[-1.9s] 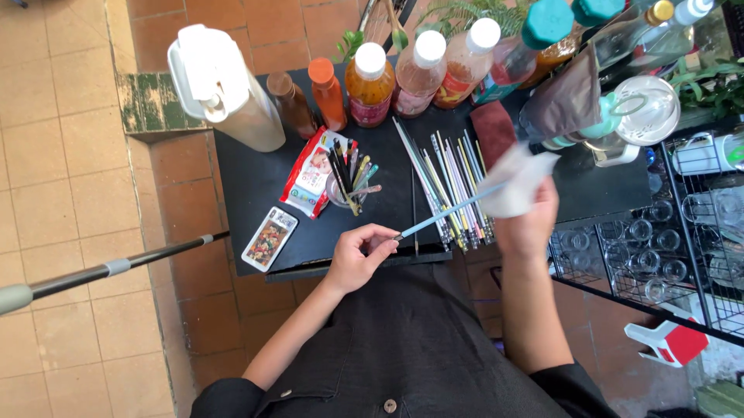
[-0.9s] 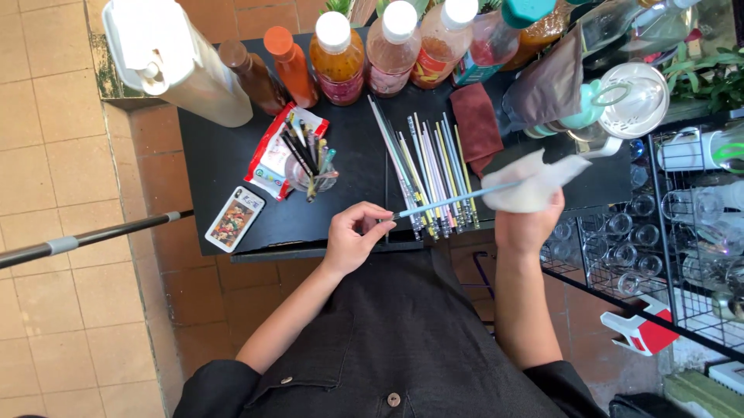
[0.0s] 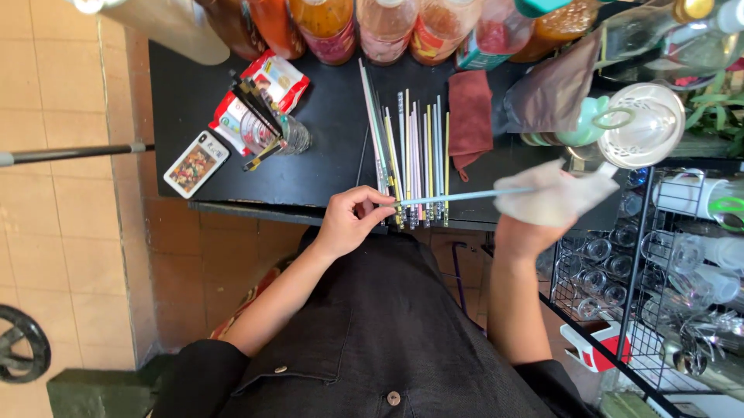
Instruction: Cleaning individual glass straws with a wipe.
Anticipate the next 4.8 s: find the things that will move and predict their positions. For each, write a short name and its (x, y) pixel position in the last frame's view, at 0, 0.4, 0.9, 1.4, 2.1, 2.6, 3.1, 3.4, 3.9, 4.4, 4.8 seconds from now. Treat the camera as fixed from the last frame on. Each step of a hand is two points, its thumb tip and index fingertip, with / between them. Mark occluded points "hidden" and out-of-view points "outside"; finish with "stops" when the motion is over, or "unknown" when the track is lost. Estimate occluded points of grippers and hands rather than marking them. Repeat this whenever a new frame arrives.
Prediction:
white wipe: (551, 195) (432, 208) (418, 163) (408, 170) (421, 162) (331, 172) (421, 164) (352, 176) (458, 170) (319, 181) (423, 150)
light blue straw: (477, 195) (453, 193) (359, 177) (358, 181) (354, 176) (354, 143) (379, 173) (384, 161) (375, 180) (383, 139) (356, 169)
left hand: (390, 210)/(388, 204) (354, 208)/(362, 213) (292, 201)/(279, 195) (282, 202)/(293, 198) (279, 200)/(288, 194) (273, 194)/(279, 183) (282, 187)/(297, 185) (293, 185)/(305, 182) (295, 200)/(298, 189) (289, 185)/(302, 197) (279, 197)/(285, 191)
right hand: (553, 188)/(547, 180) (455, 201)/(437, 189) (429, 158)/(423, 147) (421, 165)/(422, 153) (428, 149)/(428, 138) (333, 167)/(329, 152) (427, 154)/(423, 144) (358, 168)/(363, 153) (462, 163)/(458, 156) (325, 177)/(318, 167) (419, 136)/(414, 139)

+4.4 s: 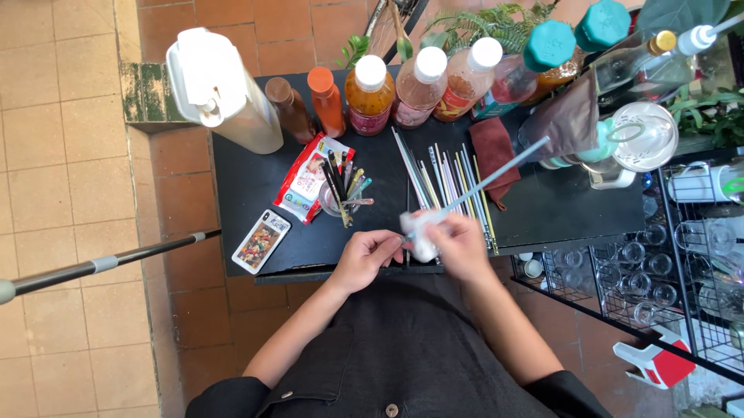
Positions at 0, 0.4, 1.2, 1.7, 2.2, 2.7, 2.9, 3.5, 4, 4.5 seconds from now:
white wipe: (422, 232) (532, 190) (566, 204) (537, 197) (546, 210) (538, 206) (538, 205) (492, 189) (474, 180) (476, 192)
light blue straw: (477, 188) (461, 216) (437, 232) (316, 214) (264, 216) hidden hidden hidden hidden hidden
black straw: (408, 207) (408, 207) (408, 207) (408, 207) (408, 207) (408, 207) (408, 207) (399, 209) (437, 215) (424, 211)
left hand: (397, 240)/(406, 250) (392, 253)/(395, 247) (350, 258)/(353, 251) (219, 249)/(220, 238) (212, 242)/(213, 233) (416, 252)/(401, 255) (416, 246)/(399, 244) (403, 254)/(398, 257) (407, 252)/(405, 244) (361, 237)/(371, 230)
right hand: (427, 229)/(419, 220) (527, 180)/(520, 183) (540, 204)/(538, 207) (550, 199)/(541, 176) (557, 210)/(555, 189) (554, 201)/(548, 179) (554, 198)/(543, 182) (502, 185)/(490, 176) (465, 186)/(462, 172) (479, 189)/(484, 175)

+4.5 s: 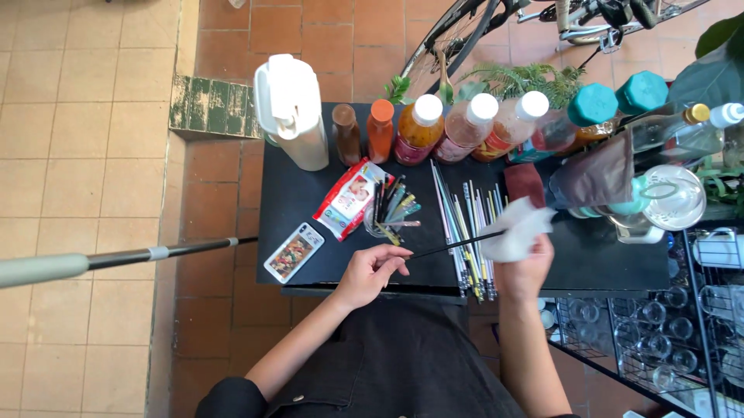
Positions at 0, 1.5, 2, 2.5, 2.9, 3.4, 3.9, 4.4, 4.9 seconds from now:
white wipe: (516, 230) (578, 240) (474, 262) (627, 245) (632, 254) (609, 245) (557, 251) (506, 284) (475, 311)
black straw: (463, 243) (496, 254) (531, 237) (547, 255) (549, 254) (539, 259) (485, 270) (442, 289) (416, 310)
left hand: (401, 260)/(410, 255) (425, 274)/(430, 268) (451, 260)/(454, 263) (482, 269)/(477, 266) (483, 257)/(488, 254) (472, 274)/(482, 270) (421, 287)/(432, 286) (376, 301)/(386, 296) (345, 318)/(354, 304)
right hand: (519, 227)/(525, 214) (565, 230)/(564, 232) (480, 261)/(474, 244) (601, 243)/(614, 234) (618, 248)/(633, 237) (592, 242)/(599, 230) (547, 245)/(548, 241) (503, 275)/(502, 272) (469, 302)/(472, 299)

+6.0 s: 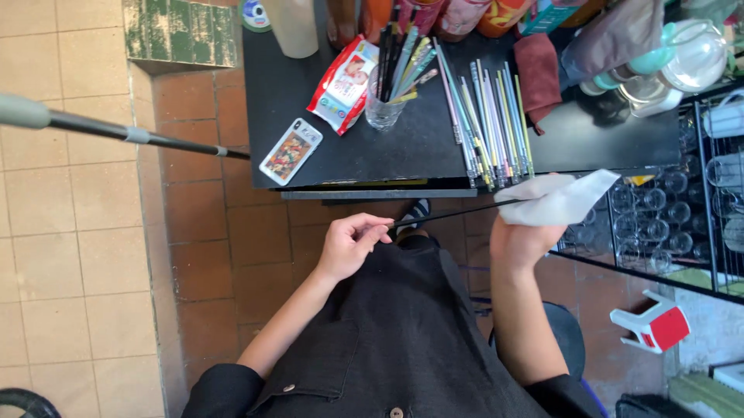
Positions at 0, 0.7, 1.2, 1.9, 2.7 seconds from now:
white wipe: (553, 199) (597, 153) (488, 140) (508, 122) (469, 155)
black straw: (458, 212) (498, 173) (537, 107) (539, 87) (529, 91)
left hand: (382, 228)/(390, 221) (430, 192)/(434, 183) (478, 147)/(476, 148) (487, 138)/(487, 136) (442, 141)/(444, 137)
right hand: (556, 184)/(557, 175) (580, 140)/(573, 141) (495, 141)/(489, 135) (514, 115)/(509, 111) (470, 151)/(467, 143)

